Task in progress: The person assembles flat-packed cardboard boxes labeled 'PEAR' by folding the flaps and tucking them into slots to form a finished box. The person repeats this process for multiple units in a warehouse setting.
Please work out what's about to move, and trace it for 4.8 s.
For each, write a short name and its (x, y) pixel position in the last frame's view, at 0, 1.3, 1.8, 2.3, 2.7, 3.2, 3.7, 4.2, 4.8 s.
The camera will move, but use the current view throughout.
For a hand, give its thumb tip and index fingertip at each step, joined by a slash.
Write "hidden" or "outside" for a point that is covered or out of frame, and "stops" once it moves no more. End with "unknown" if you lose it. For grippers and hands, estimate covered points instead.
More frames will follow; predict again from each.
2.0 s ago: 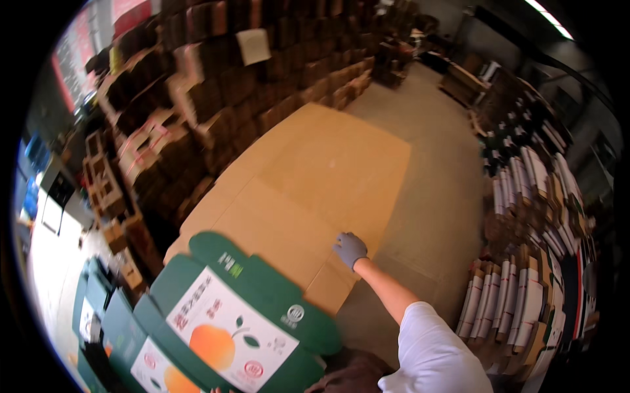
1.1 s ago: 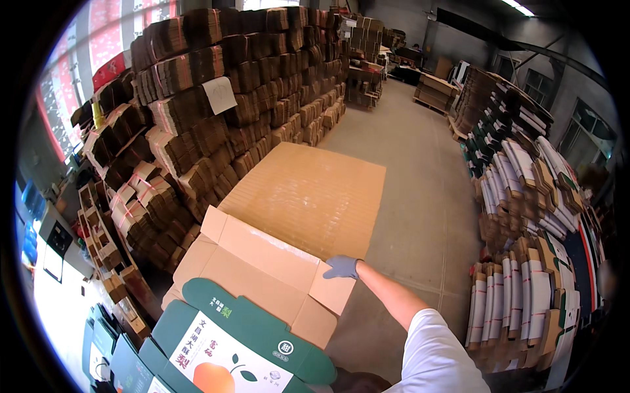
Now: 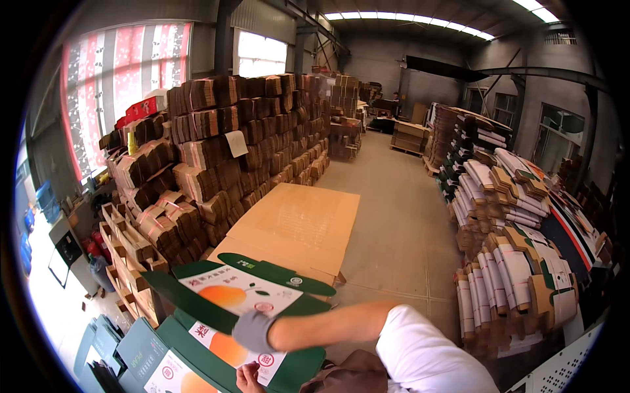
green pear-box lid sheet with rounded tabs: (236, 293) (242, 327) (233, 327) (232, 337) (225, 346) (228, 351) stops
left hand: (245, 367)/(252, 364) outside outside outside outside outside outside stops
right hand: (250, 339)/(251, 334) (302, 343)/(307, 344) (191, 315)/(191, 311) (182, 312)/(186, 307) (180, 311)/(183, 304) (179, 305)/(179, 298) stops

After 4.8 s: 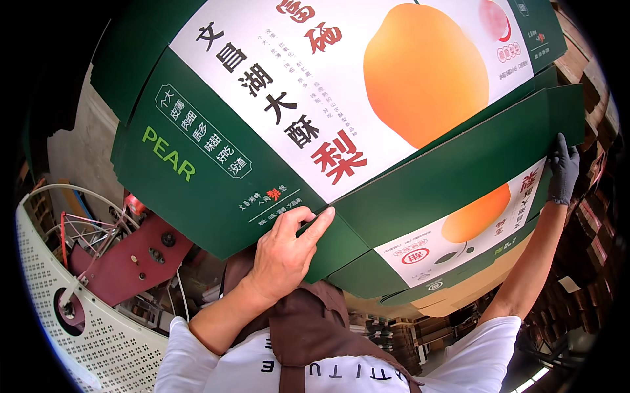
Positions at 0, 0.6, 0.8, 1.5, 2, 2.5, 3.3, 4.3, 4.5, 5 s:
green pear-box lid sheet with rounded tabs: (468, 216) (456, 211) (455, 208) (453, 204) (452, 203) (457, 203) (463, 204) (469, 201) stops
left hand: (307, 239)/(330, 212) (304, 236)/(320, 214) (304, 234)/(318, 213) (300, 235)/(315, 212) (301, 234)/(316, 211) (300, 234)/(314, 212) (303, 233)/(315, 213) (313, 213)/(317, 193) (167, 150)/(146, 118) unknown
right hand: (560, 137)/(558, 135) (552, 134)/(559, 137) (549, 133)/(556, 135) (542, 123)/(548, 127) (541, 121)/(547, 125) (533, 116)/(555, 112) (386, 125)/(414, 75) (317, 127)/(354, 85) (311, 140)/(352, 100) (307, 140)/(353, 102)

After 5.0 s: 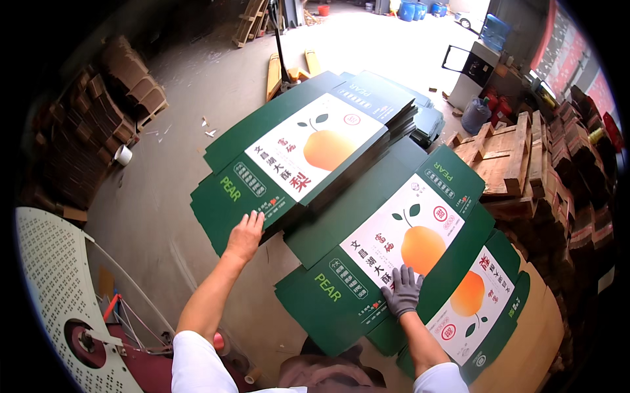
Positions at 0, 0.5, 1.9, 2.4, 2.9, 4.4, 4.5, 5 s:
green pear-box lid sheet with rounded tabs: (528, 329) (528, 329) (493, 333) (529, 341) (544, 314) (473, 314) (473, 313) (477, 310)
green box body sheet marked PEAR: (310, 147) (380, 237) (394, 255) stops
left hand: (261, 235)/(263, 216) (322, 350)/(328, 335) (399, 317)/(408, 302) (410, 312)/(413, 299) (443, 325)/(440, 325) (395, 328)/(394, 320) (394, 326)/(394, 317) (392, 326)/(397, 311)
right hand: (383, 288)/(399, 271) (411, 280)/(409, 274) (491, 391)/outside outside (520, 367)/(521, 364) (503, 234)/(508, 229) (500, 231)/(505, 227) (498, 227)/(502, 224)

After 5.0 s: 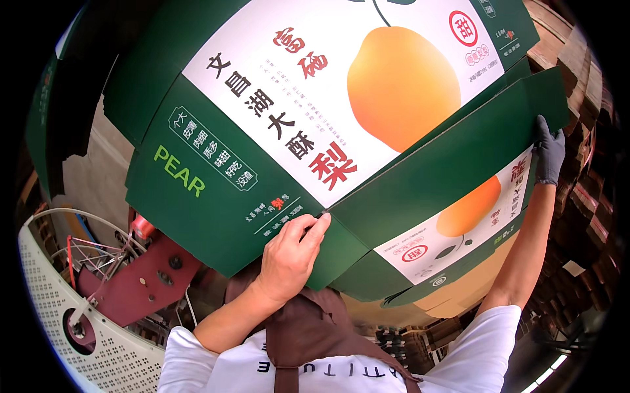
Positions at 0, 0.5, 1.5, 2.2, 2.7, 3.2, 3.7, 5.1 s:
green pear-box lid sheet with rounded tabs: (461, 209) (464, 212) (459, 210) (450, 206) (450, 204) (449, 202) (451, 199) (461, 196)
left hand: (317, 238)/(326, 216) (317, 237)/(329, 214) (315, 241)/(327, 217) (311, 238)/(320, 218) (310, 239)/(319, 219) (309, 237)/(318, 217) (308, 232)/(317, 213) (299, 208)/(301, 186)
right hand: (542, 117)/(545, 114) (541, 115)/(543, 113) (530, 115)/(535, 115) (523, 114)/(536, 114) (521, 112)/(534, 113) (513, 108)/(537, 104) (452, 99)/(474, 81) (316, 139)/(350, 103)

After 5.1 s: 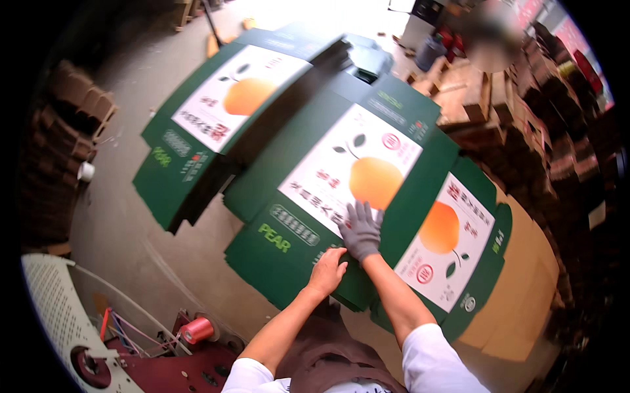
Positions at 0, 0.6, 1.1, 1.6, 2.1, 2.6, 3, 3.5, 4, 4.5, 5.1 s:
green pear-box lid sheet with rounded tabs: (510, 280) (510, 280) (510, 280) (510, 280) (510, 280) (487, 270) (528, 284) (533, 247) (448, 253) (449, 255) (443, 243)
green box body sheet marked PEAR: (234, 96) (234, 103) (280, 168) (349, 182) (347, 202) stops
left hand: (338, 260)/(337, 247) (199, 203)/(192, 180) (261, 310)/(261, 293) (326, 297)/(332, 283) (341, 288)/(349, 267) (362, 274)/(372, 255) (371, 278)/(380, 260) (421, 279)/(419, 276) (371, 274)/(372, 277) (370, 299)/(367, 301) (352, 280)/(347, 275)
right hand: (340, 225)/(351, 205) (337, 236)/(350, 213) (327, 190)/(331, 181) (387, 206)/(386, 204) (471, 293)/(469, 295) (494, 331)/(492, 336) (538, 339)/(536, 344) (504, 302)/(503, 297) (423, 220)/(421, 226) (461, 177)/(464, 187) (465, 159)/(474, 153)

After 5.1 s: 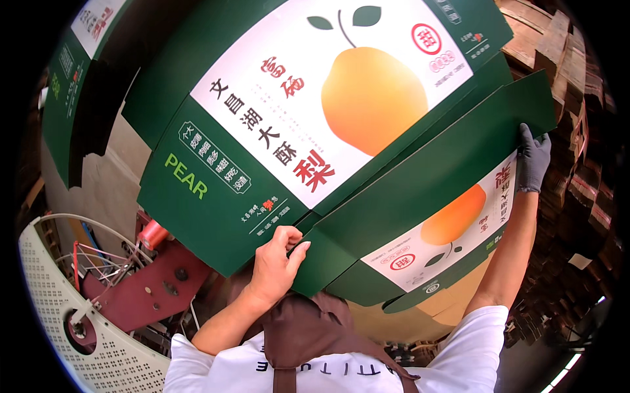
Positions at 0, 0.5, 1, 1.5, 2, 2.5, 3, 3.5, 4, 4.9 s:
green pear-box lid sheet with rounded tabs: (447, 216) (446, 211) (446, 212) (457, 220) (447, 204) (450, 200) (450, 199) (448, 199) (457, 193) (445, 192)
left hand: (305, 244)/(298, 236) (299, 242)/(314, 219) (300, 241)/(315, 217) unknown
right hand: (525, 124)/(535, 122) (524, 113)/(531, 114) (519, 114)/(528, 114) (517, 112)/(521, 113) (510, 120)/(526, 118) (501, 117)/(519, 118) (499, 116)/(518, 117) (497, 119)/(515, 117) (496, 112)/(519, 104) (440, 42)/(457, 25)

